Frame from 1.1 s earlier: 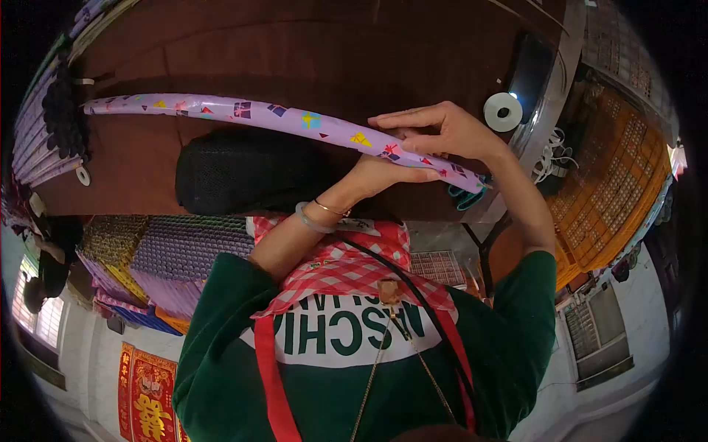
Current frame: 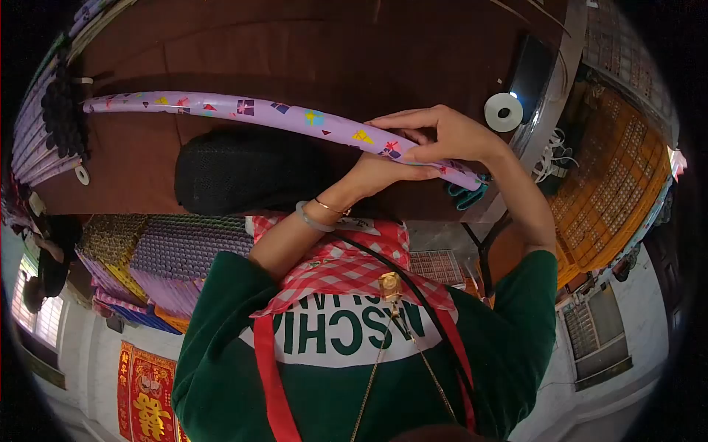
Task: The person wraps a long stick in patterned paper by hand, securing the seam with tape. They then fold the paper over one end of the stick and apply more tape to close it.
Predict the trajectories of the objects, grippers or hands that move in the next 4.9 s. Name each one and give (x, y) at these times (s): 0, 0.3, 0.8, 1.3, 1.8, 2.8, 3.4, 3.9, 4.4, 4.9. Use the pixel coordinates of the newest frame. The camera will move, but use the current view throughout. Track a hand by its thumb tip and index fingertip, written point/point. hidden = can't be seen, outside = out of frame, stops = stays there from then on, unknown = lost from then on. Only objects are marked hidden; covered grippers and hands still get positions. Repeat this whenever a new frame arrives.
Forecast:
long stick wrapped in purple patterned paper: (290, 116) (290, 115) (290, 118) (319, 121) (343, 126) (350, 130) (356, 128) (361, 126) (358, 124) (356, 120)
left hand: (433, 174)/(427, 146) (436, 175)/(430, 148) (433, 178)/(430, 152) (441, 175)/(433, 149) (439, 177)/(435, 155) (437, 178)/(430, 157) (435, 178)/(427, 155) (440, 170)/(431, 146) (438, 157)/(430, 139) (434, 153)/(427, 134)
right hand: (408, 159)/(375, 125) (416, 130)/(383, 106) (458, 136)/(413, 103) (479, 223)/(455, 136) (472, 201)/(459, 160) (480, 204)/(464, 175) (488, 206)/(464, 180) (487, 202)/(467, 174) (473, 194)/(472, 180) (471, 186)/(472, 154)

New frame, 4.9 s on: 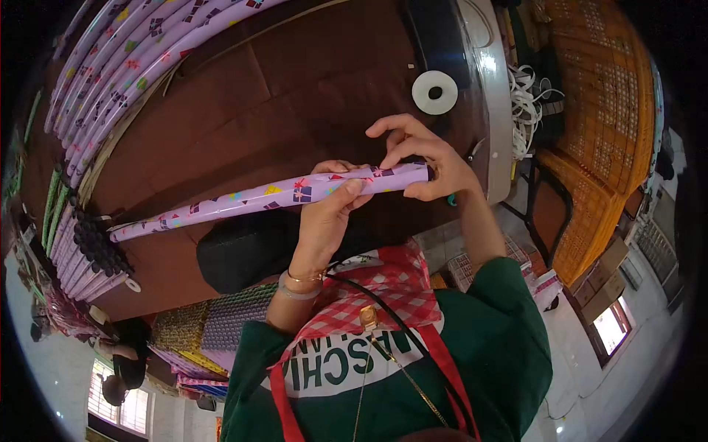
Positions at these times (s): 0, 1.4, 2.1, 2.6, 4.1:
long stick wrapped in purple patterned paper: (269, 196) (259, 205) (250, 216) stops
left hand: (355, 182)/(343, 168) (349, 189)/(336, 172) (358, 210)/(346, 177) (359, 208)/(346, 180) (339, 209)/(336, 176)
right hand: (406, 193)/(386, 164) (412, 215)/(435, 169) (375, 223)/(325, 186) (377, 224)/(333, 200) (369, 197)/(348, 166)

